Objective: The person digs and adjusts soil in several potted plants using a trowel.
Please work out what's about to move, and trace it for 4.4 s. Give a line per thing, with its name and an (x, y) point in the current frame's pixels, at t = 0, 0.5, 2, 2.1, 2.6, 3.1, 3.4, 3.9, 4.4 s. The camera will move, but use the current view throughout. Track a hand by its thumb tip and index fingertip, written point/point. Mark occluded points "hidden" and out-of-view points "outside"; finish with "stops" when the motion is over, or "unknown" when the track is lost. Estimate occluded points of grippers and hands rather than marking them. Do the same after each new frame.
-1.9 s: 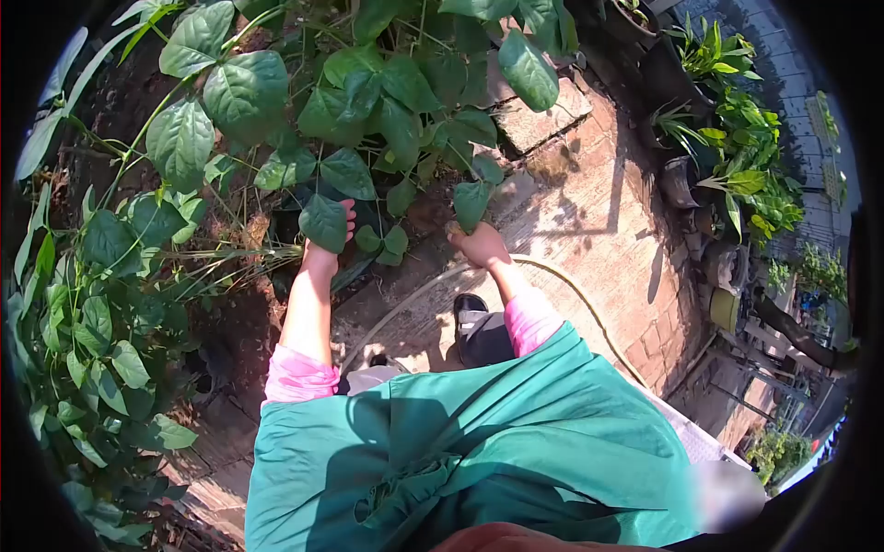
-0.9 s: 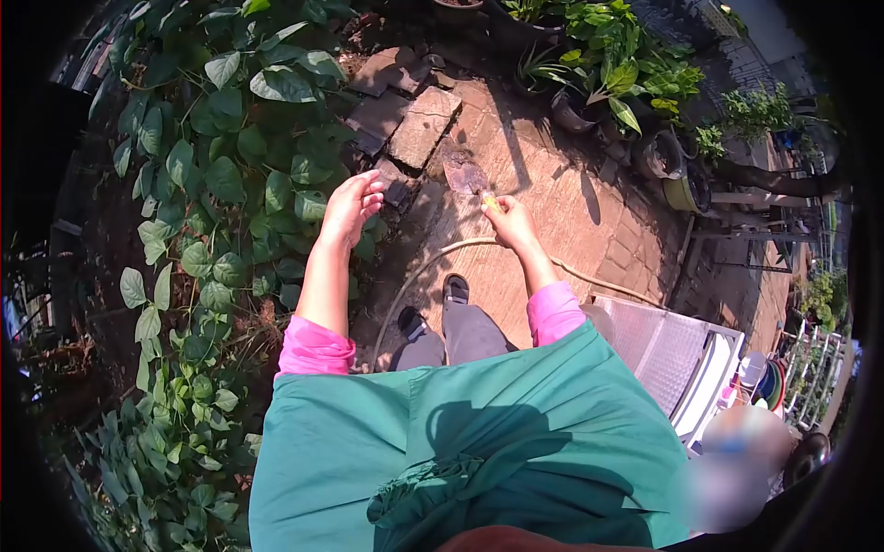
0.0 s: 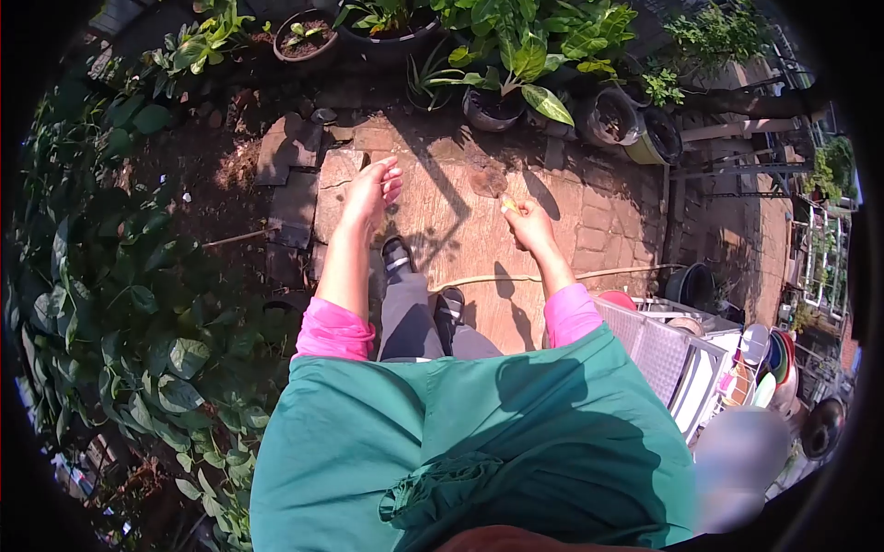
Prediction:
garden trowel with wooden handle: (496, 190) (508, 120) (518, 101) (516, 102) (507, 106) (500, 102) (505, 99) (500, 114) (498, 123)
left hand: (384, 163)/(396, 159) (465, 69)/(470, 73) (478, 109)/(471, 102) (478, 110)/(473, 104) (479, 110)/(472, 101) (480, 111)/(477, 106) (479, 111)/(479, 109) (479, 111)/(476, 102) (474, 93)/(472, 97)
right hand: (503, 208)/(511, 208) (509, 135)/(517, 141) (513, 106)/(515, 108) (502, 108)/(503, 110) (506, 103)/(509, 105) (506, 98)/(512, 101) (515, 97)/(523, 98) (505, 111)/(502, 117) (505, 123)/(497, 127)

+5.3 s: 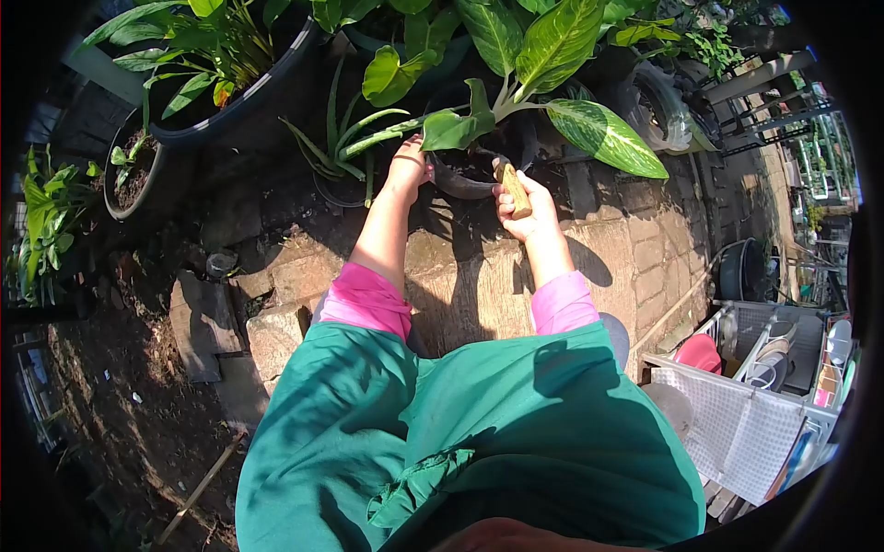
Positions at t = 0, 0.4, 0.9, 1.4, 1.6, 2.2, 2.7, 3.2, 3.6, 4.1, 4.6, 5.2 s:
garden trowel with wooden handle: (504, 175) (497, 167) (557, 175) (532, 156) (556, 151) (541, 148) (533, 152) (551, 157) (533, 152) (527, 147) (506, 111) (548, 154)
left hand: (425, 133)/(426, 137) (428, 138)/(432, 141) (486, 141)/(476, 121) (500, 140)/(483, 116) (461, 114)/(463, 114) (443, 114)/(446, 115) (440, 113)/(441, 115) (438, 112)/(444, 113) (436, 116)/(440, 118) stops
right hand: (519, 170)/(502, 171) (505, 157)/(488, 163) (571, 200)/(581, 188) (540, 171)/(536, 146) (568, 159)/(564, 133) (549, 142)/(553, 130) (542, 153)/(546, 138) (572, 187)/(572, 161) (551, 154)/(548, 144) (535, 145)/(535, 136) (511, 110)/(513, 91) (565, 147)/(561, 132)

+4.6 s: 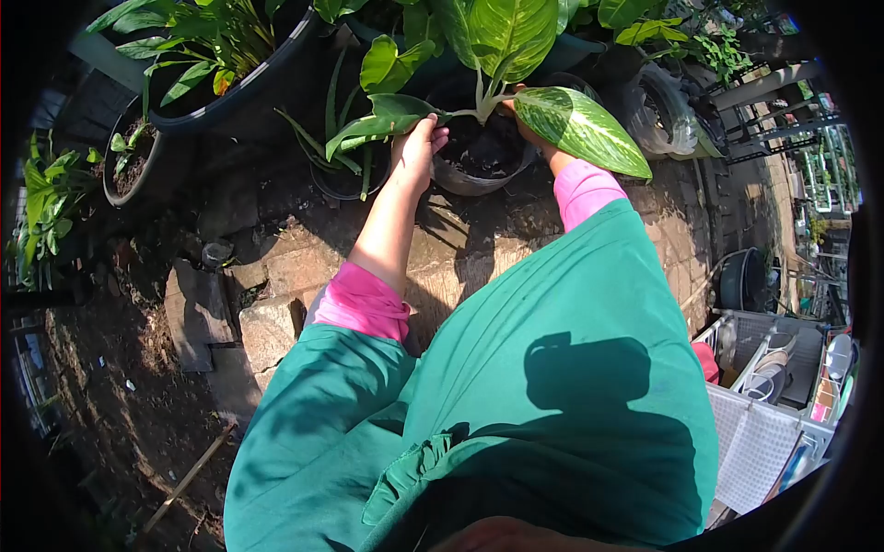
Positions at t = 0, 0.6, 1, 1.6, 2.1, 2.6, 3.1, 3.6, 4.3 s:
garden trowel with wooden handle: (507, 106) (548, 152) (550, 158) (562, 188) (460, 187) (382, 186) (349, 195) (357, 183) (293, 54)
left hand: (434, 115)/(437, 116) (437, 115)/(441, 114) (439, 112)/(444, 112) (446, 120)/(445, 117) (390, 132)/(403, 125) (325, 189)/(325, 182) (324, 184)/(321, 171) (304, 157)/(299, 151) (189, 155)/(198, 149)
right hand: (512, 106)/(514, 87) (566, 146)/(562, 130) (576, 181)/(567, 165) (584, 232)/(585, 201) (496, 228)/(493, 193) (422, 207)/(410, 192) (381, 213)/(374, 205) (401, 208)/(385, 190) (368, 94)/(359, 58)

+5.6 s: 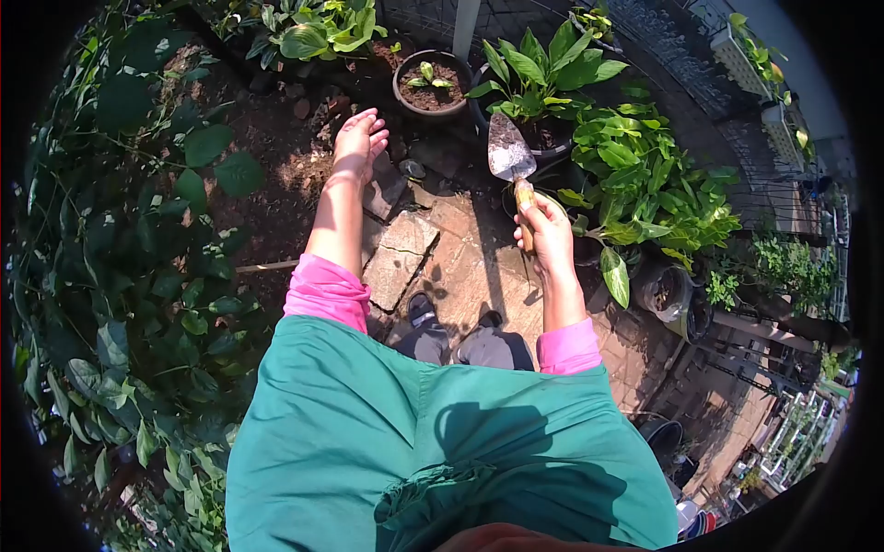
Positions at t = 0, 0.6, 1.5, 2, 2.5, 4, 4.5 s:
garden trowel with wooden handle: (517, 166) (496, 90) (463, 73) (451, 68) (449, 70) (421, 67) (429, 79)
left hand: (371, 115)/(375, 111) (391, 52)/(393, 51) (400, 88)/(394, 86) (402, 99)/(393, 92) stops
right hand: (524, 202)/(524, 195) (509, 116)/(511, 115) (466, 88)/(472, 79) (459, 76)/(459, 69) (466, 81)/(463, 70) (439, 65)/(433, 64) (449, 86)/(452, 87)

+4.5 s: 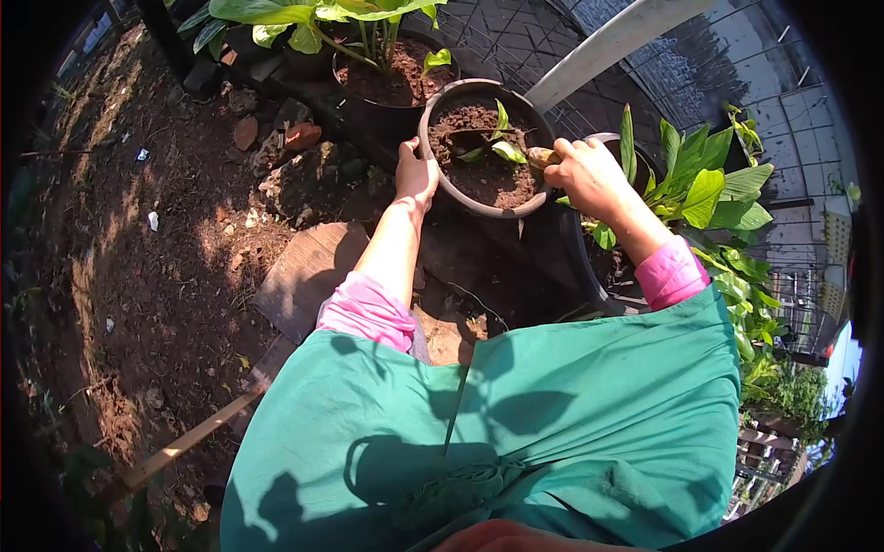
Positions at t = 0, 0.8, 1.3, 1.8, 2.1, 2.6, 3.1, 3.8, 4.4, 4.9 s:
garden trowel with wooden handle: (519, 148) (549, 124) (545, 138) (534, 154) (533, 166) (547, 172) (531, 201) (518, 208) (478, 182) (521, 194)
right hand: (561, 180)/(561, 183) (571, 143)/(570, 144) (566, 161)/(561, 159) (555, 164)/(552, 159) (553, 163)/(554, 159) (580, 157)/(578, 152) (553, 193)/(560, 198) (545, 206)/(541, 217) (499, 182)/(494, 200) (551, 186)/(547, 201)

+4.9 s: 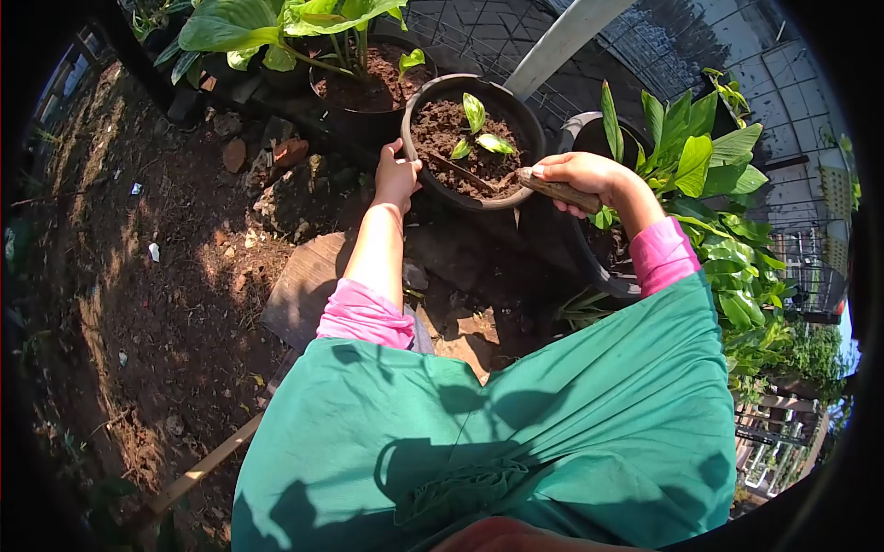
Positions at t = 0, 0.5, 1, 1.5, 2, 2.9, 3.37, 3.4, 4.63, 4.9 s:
garden trowel with wooden handle: (508, 184) (455, 167) (444, 141) (481, 140) (542, 100) (534, 176) (529, 182) (529, 181) (530, 164) (564, 183)
right hand: (537, 172)/(535, 187) (469, 167)/(464, 189) (463, 144)/(445, 148) (506, 154)/(490, 164) (571, 116)/(563, 112) (527, 221)/(542, 191) (515, 223)/(535, 191) (515, 223)/(535, 190) (519, 216)/(532, 191) (565, 243)/(571, 217)

